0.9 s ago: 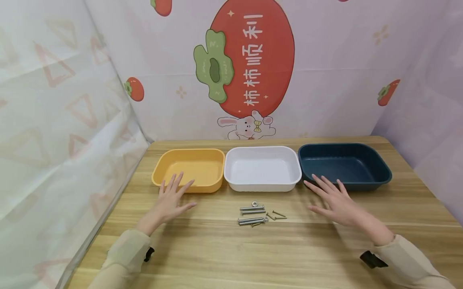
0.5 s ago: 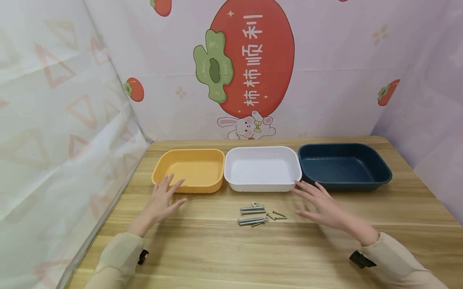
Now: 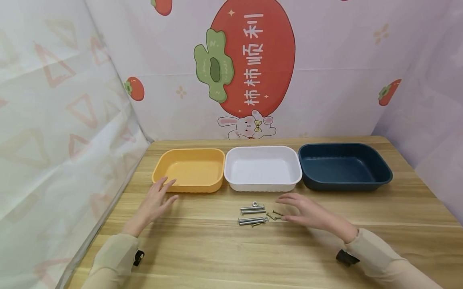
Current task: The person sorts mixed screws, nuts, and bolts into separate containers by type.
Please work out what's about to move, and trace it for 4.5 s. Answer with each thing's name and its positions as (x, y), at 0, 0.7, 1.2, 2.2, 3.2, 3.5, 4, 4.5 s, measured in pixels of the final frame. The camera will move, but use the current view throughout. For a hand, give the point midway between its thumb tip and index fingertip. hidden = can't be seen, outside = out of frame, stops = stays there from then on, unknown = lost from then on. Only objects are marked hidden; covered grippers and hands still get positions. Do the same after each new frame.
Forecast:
silver hex nut: (266, 219) (266, 219) (267, 219) (262, 212) (230, 194) (223, 189) (215, 181) (212, 178)
right hand: (280, 211) (269, 222) (267, 221) (262, 214) (229, 195) (222, 189) (214, 182) (209, 178)

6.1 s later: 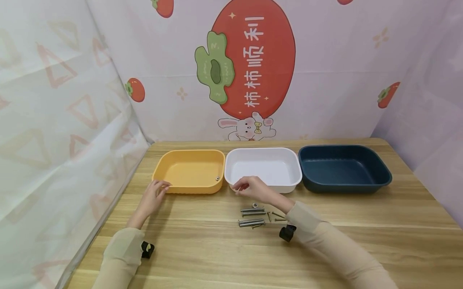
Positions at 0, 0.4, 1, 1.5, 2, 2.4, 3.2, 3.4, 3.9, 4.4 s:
silver hex nut: (255, 206) (255, 206) (255, 206) (255, 205) (255, 205) (254, 206) (252, 205) (251, 205) (246, 205) (238, 200)
right hand: (235, 192) (242, 200) (253, 204) (255, 205) (254, 207) (254, 208) (252, 209) (251, 209) (245, 206) (237, 203)

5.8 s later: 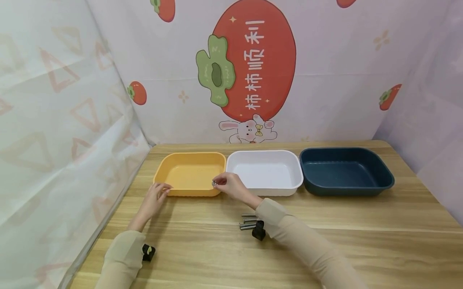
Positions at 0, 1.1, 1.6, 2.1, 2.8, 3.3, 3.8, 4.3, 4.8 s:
left hand: (169, 191) (169, 191) (170, 190) (176, 187) (201, 183) (220, 186) (231, 187) (239, 188) (240, 189)
right hand: (213, 185) (217, 184) (230, 189) (245, 197) (258, 207) (261, 210) (260, 213) stops

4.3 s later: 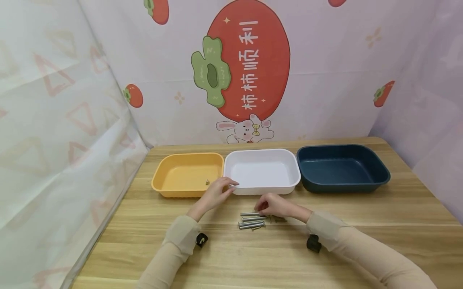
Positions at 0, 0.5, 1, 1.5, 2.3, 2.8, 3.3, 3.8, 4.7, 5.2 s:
long silver bolt: (252, 214) (252, 212) (254, 205) (259, 191) (266, 179) hidden hidden hidden hidden hidden
right hand: (257, 214) (257, 213) (261, 206) (266, 193) (273, 182) (270, 180) (269, 185) (266, 193) (261, 207) (258, 213)

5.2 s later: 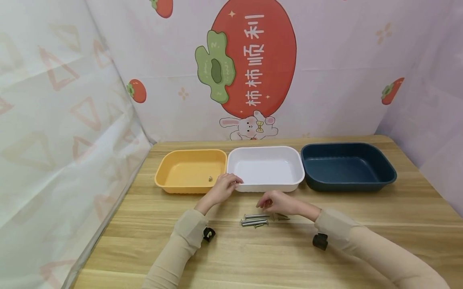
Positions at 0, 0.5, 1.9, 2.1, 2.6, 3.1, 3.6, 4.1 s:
long silver bolt: (257, 216) (257, 216) (257, 213) (258, 210) (263, 197) (270, 181) (272, 172) (275, 178)
right hand: (261, 211) (259, 214) (259, 214) (261, 211) (267, 199) (274, 182) (274, 175) (275, 172)

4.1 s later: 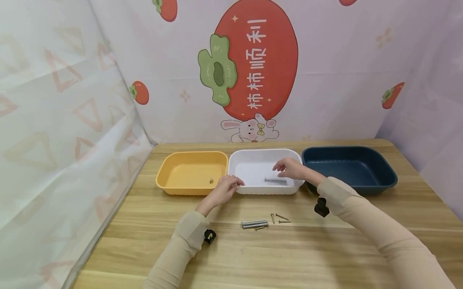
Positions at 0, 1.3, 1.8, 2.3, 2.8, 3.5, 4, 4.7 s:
long silver bolt: (254, 222) (254, 222) (254, 222) (254, 223) (253, 221) (254, 217) (257, 210) (264, 188)
right hand: (276, 174) (260, 211) (256, 220) (256, 221) (256, 222) (256, 219) (259, 211) (267, 190)

